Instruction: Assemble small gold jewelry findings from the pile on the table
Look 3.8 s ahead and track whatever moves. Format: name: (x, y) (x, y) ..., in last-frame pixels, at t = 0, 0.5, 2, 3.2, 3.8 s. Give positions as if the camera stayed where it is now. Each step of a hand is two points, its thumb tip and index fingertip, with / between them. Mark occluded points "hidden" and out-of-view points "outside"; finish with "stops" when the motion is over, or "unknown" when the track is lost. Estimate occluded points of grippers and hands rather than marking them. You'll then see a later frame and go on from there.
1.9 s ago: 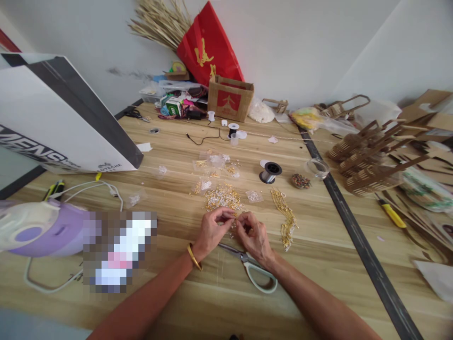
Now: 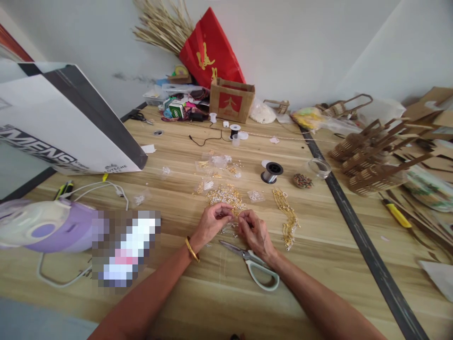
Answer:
left hand: (234, 219)/(233, 210) (195, 191)/(193, 185) (236, 219)/(235, 223) (234, 216)/(233, 219) (234, 216)/(233, 217)

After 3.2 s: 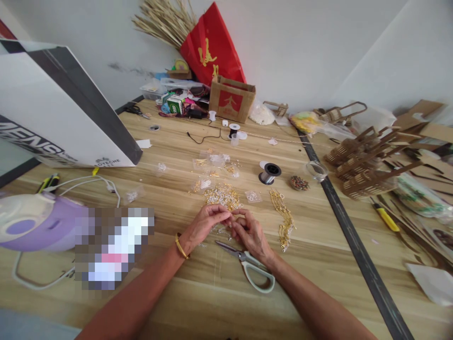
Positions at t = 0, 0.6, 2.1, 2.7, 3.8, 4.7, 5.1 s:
left hand: (232, 215)/(231, 219) (233, 216)/(231, 217) (239, 221)/(238, 225) (240, 222)/(239, 225) (239, 222)/(238, 225) (236, 220)/(236, 226) (236, 217)/(234, 224)
right hand: (233, 224)/(232, 215) (233, 221)/(233, 224) (239, 226)/(239, 226) (238, 227)/(238, 228) (239, 224)/(238, 225) (236, 226)/(235, 225) (245, 218)/(236, 226)

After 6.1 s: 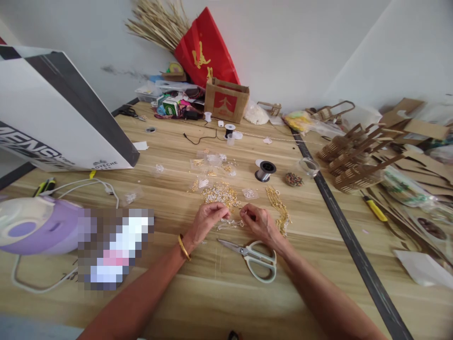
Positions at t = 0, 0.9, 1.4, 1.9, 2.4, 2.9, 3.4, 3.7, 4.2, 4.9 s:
clear thread with small beads: (231, 224) (237, 225) (229, 228) (223, 230) (223, 229) (224, 230) (223, 228) stops
left hand: (230, 210)/(229, 219) (239, 221)/(240, 226) (233, 223)/(229, 232) (231, 221)/(226, 230) (228, 220)/(224, 227) (229, 221)/(225, 228) (227, 218)/(223, 224) stops
right hand: (243, 215)/(241, 218) (240, 233)/(235, 221) (242, 227)/(232, 226) (237, 226)/(237, 230) (245, 220)/(243, 223) (249, 218)/(246, 221) (249, 219)/(249, 221) (249, 220)/(251, 224) (247, 219)/(246, 222) (240, 226)/(239, 230)

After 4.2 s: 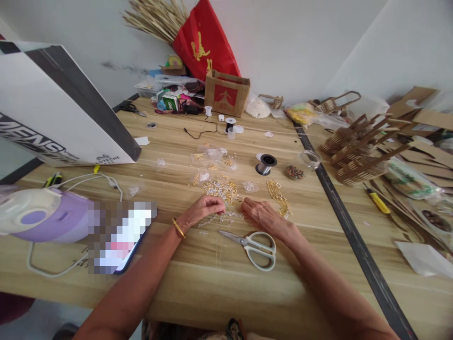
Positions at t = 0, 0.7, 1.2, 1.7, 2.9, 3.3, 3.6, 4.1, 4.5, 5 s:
clear thread with small beads: (223, 218) (222, 218) (221, 218) (222, 218) (235, 215) stops
left hand: (226, 209)/(223, 215) (225, 208)/(223, 214) (226, 208)/(223, 214) (226, 208)/(223, 214) (231, 236)/(228, 237) (231, 236)/(228, 239) (230, 236)/(228, 238) stops
right hand: (247, 210)/(246, 214) (240, 217)/(239, 221) (241, 217)/(240, 221) (246, 214)/(248, 220) (258, 218)/(260, 224) (259, 218)/(261, 223) (261, 217)/(263, 222) stops

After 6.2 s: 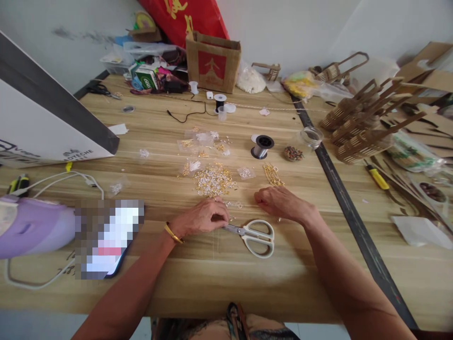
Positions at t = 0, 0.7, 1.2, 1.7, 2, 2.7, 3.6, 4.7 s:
right hand: (263, 202)/(263, 207) (266, 199)/(267, 205) (264, 206)/(261, 201) (266, 211)/(263, 211) (264, 213)/(261, 207) (274, 191)/(273, 188) (243, 217)/(242, 218) (241, 216)/(242, 218)

